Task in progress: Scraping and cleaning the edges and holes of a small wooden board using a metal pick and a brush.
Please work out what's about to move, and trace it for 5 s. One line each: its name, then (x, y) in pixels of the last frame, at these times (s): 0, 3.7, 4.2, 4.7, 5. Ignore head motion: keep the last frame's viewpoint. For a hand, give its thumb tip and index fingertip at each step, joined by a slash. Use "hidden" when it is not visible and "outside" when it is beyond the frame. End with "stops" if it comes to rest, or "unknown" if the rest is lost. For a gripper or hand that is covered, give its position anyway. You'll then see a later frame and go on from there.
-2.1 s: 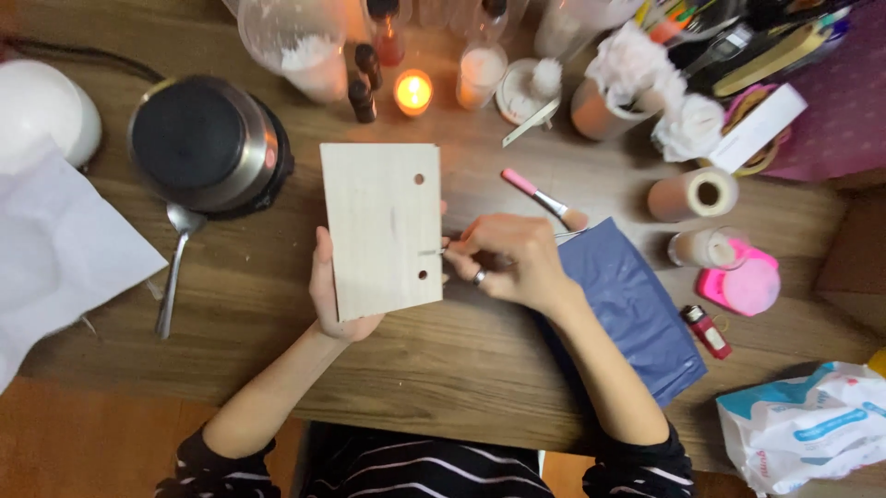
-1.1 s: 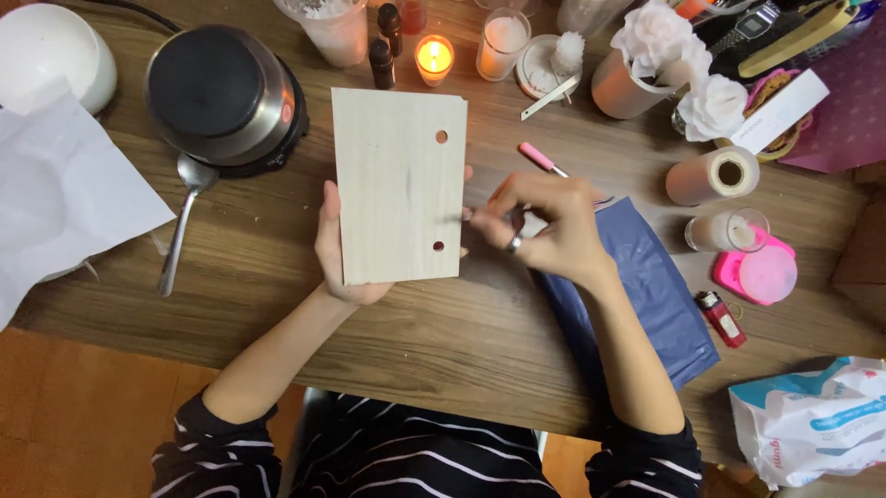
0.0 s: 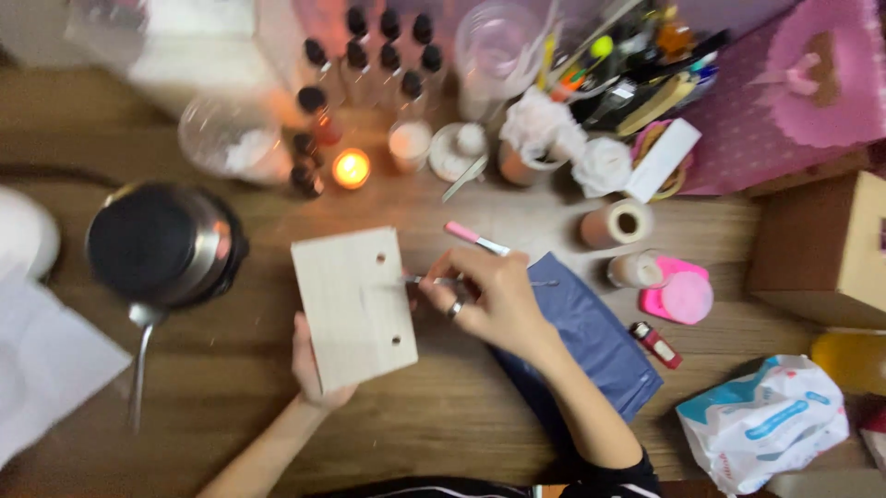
small wooden board with two holes: (354, 307) (458, 307) (469, 312) (452, 308) (449, 296)
double-ended metal pick: (479, 281) (516, 339) (542, 338) (519, 324) (519, 311)
right hand: (428, 285)/(433, 286) (507, 317)/(502, 293) (514, 318)/(515, 288) (488, 310)/(495, 295) (480, 295)/(491, 292)

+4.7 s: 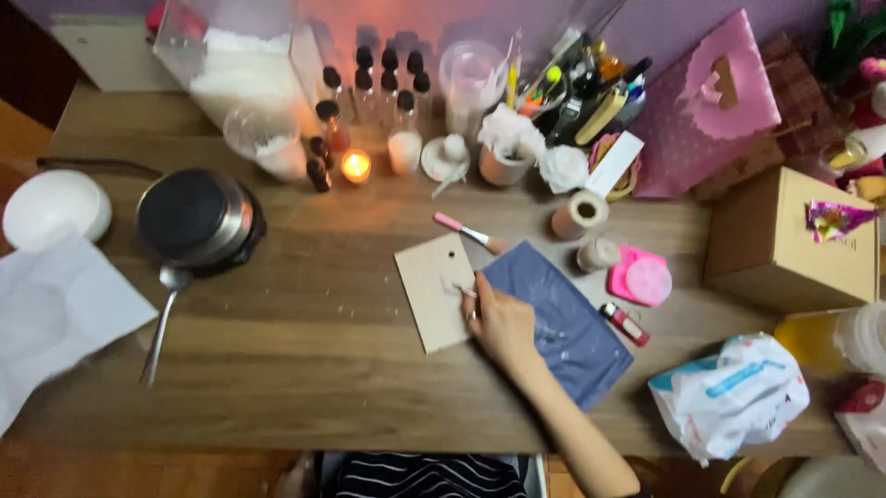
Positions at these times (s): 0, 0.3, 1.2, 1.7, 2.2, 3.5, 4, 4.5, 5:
small wooden board with two holes: (439, 293) (435, 277) (354, 252) (368, 248) (364, 273) (364, 276) (358, 273) stops
double-ended metal pick: (498, 307) (496, 290) (448, 239) (431, 232) (424, 253) (400, 251) (406, 254) (406, 253) (415, 251)
left hand: (315, 479)/(313, 447) outside/(371, 488) (301, 247)/(373, 238) (350, 247)/(351, 248) (345, 261)/(343, 236) (362, 264)/(341, 249) (363, 267)/(333, 245) (335, 247)/(328, 243) (316, 242)/(334, 253)
right hand: (470, 295)/(476, 282) (461, 276)/(471, 275) (407, 224)/(409, 224) (397, 232)/(396, 230) (396, 268)/(390, 263) (364, 264)/(365, 260) (369, 269)/(371, 264) (372, 264)/(374, 258) (382, 263)/(390, 255)

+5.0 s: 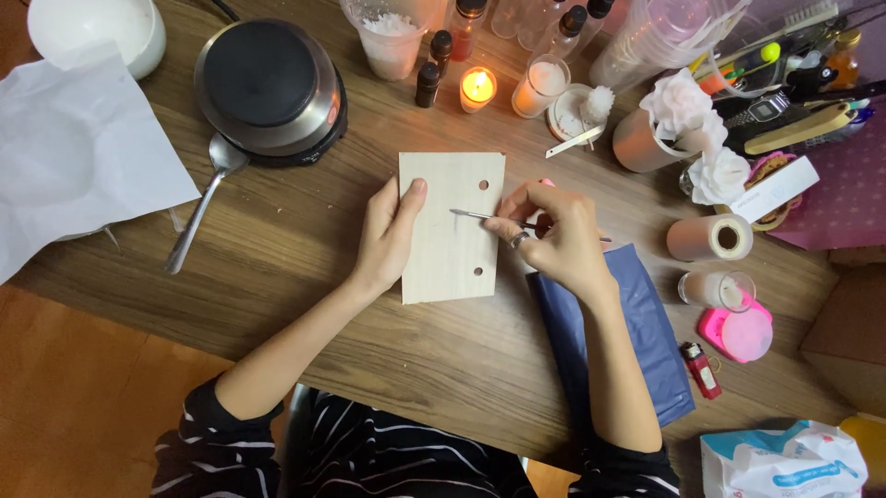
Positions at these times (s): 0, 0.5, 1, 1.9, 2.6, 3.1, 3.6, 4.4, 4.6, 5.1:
small wooden board with two holes: (450, 227) (448, 234) (447, 238) (446, 236) (446, 239) (448, 242) (449, 241) (460, 255) (457, 249) (461, 259)
double-ended metal pick: (530, 225) (526, 235) (531, 234) (531, 235) (527, 239) (530, 243) (527, 239) (514, 233) (513, 244) (548, 229)
left hand: (418, 176)/(433, 195) (401, 182)/(413, 217) (394, 182)/(415, 220) (389, 182)/(407, 221) (394, 187)/(406, 229) (399, 189)/(410, 231) (396, 188)/(408, 227) (466, 218)/(434, 241) (468, 215)/(436, 232) (465, 221)/(443, 247)
right hand: (485, 226)/(498, 219) (479, 235)/(494, 237) (480, 236)/(495, 238) (480, 233)/(498, 237) (480, 233)/(493, 240) (481, 238)/(492, 241) (470, 236)/(486, 242) (469, 222)/(482, 229) (454, 241)/(469, 247) (500, 201)/(507, 220)

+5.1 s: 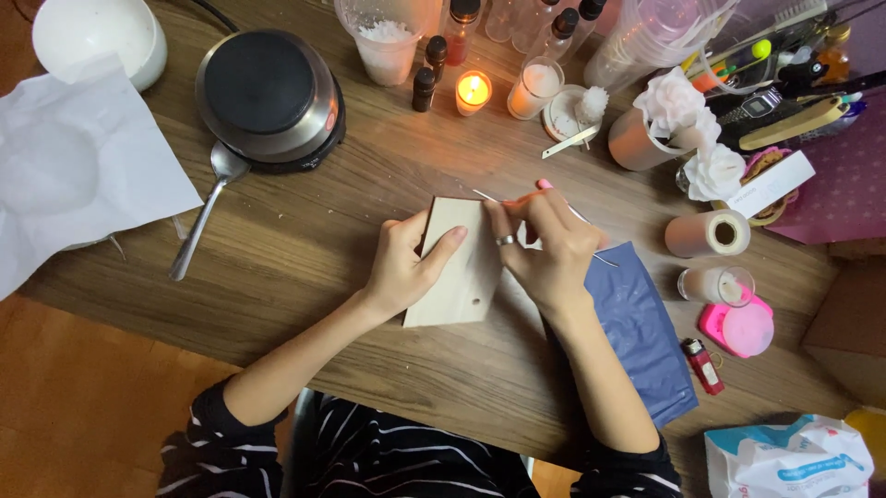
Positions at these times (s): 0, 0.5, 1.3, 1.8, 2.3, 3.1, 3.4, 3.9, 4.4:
small wooden board with two holes: (460, 260) (458, 225) (490, 226) (503, 234) (497, 243) (493, 241) (492, 241) (490, 239) (454, 191)
double-ended metal pick: (545, 228) (521, 227) (526, 231) (534, 238) (514, 239) (509, 238) (508, 238) (509, 235) (552, 263)
left hand: (463, 223)/(442, 248) (450, 230)/(447, 192) (420, 210)/(467, 187) (435, 235)/(461, 187) (462, 229)/(457, 172) (463, 223)/(462, 191) (461, 222)/(460, 194) (467, 221)/(459, 180) (394, 184)/(358, 123)
right hand: (497, 202)/(505, 220) (479, 211)/(486, 213) (480, 216)/(491, 225) (484, 224)/(494, 232) (469, 233)/(476, 238) (469, 228)/(477, 243) (469, 224)/(477, 243) (473, 219)/(477, 234) (511, 249)/(466, 214)

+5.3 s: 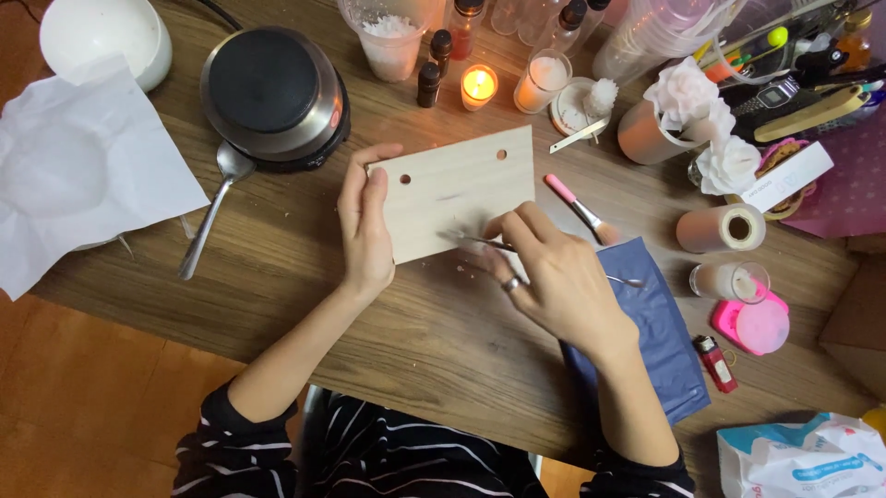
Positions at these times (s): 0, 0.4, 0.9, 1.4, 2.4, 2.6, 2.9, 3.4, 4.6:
small wooden board with two holes: (455, 194) (468, 207) (482, 214) (489, 219) (460, 192) (455, 187) (453, 190) (466, 200) (427, 200)
double-ended metal pick: (548, 259) (510, 233) (491, 246) (496, 243) (557, 219) (539, 225) (524, 225) (589, 180) (565, 226)
left hand: (381, 170)/(398, 150) (406, 188)/(422, 154) (448, 216)/(440, 157) (451, 210)/(449, 166) (383, 169)/(406, 151) (378, 170)/(400, 144) (378, 173)/(406, 142) (381, 175)/(413, 147) (377, 161)/(443, 149)
right hand: (485, 260)/(491, 242) (482, 221)/(470, 210) (471, 241)/(448, 227) (482, 243)/(460, 234) (509, 194)/(513, 192) (493, 200)/(502, 201) (479, 199)/(489, 206) (543, 168)/(563, 155) (514, 216)/(514, 204)

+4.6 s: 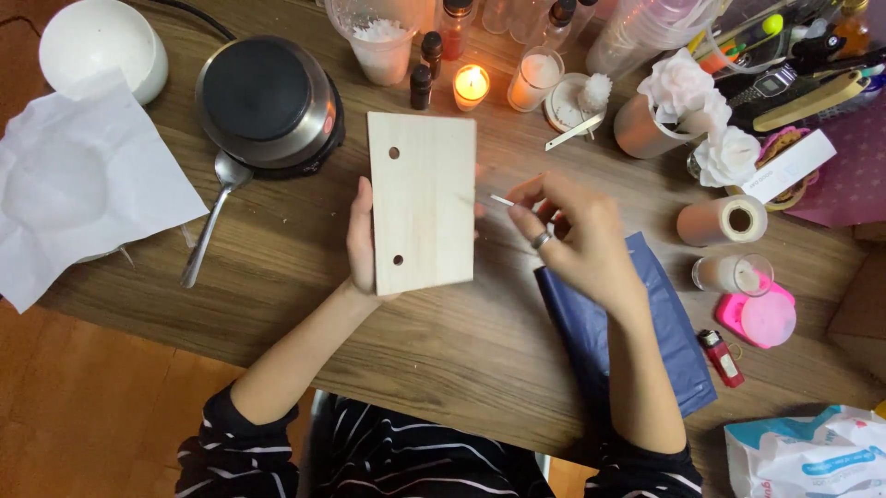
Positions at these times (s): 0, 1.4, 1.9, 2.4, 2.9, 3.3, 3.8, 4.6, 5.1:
small wooden board with two holes: (422, 202) (402, 220) (423, 227) (433, 233) (411, 231) (424, 233) (421, 232) (416, 237) (424, 242)
double-ended metal pick: (561, 224) (496, 294) (512, 274) (521, 263) (510, 280) (518, 271) (516, 270) (532, 253) (526, 266)
left hand: (371, 166)/(437, 151) (389, 197)/(401, 145) (412, 214)/(415, 142) (411, 213)/(427, 150) (401, 221)/(399, 145) (402, 224)/(412, 150) (408, 234)/(408, 151) (421, 274)/(398, 152) (433, 301)/(415, 164)
right hand: (510, 216)/(510, 204) (436, 305)/(437, 311) (458, 275)/(464, 288) (471, 263)/(470, 271) (459, 282)/(456, 290) (468, 265)/(470, 281) (468, 265)/(468, 281) (488, 241)/(477, 246) (491, 260)/(473, 266)

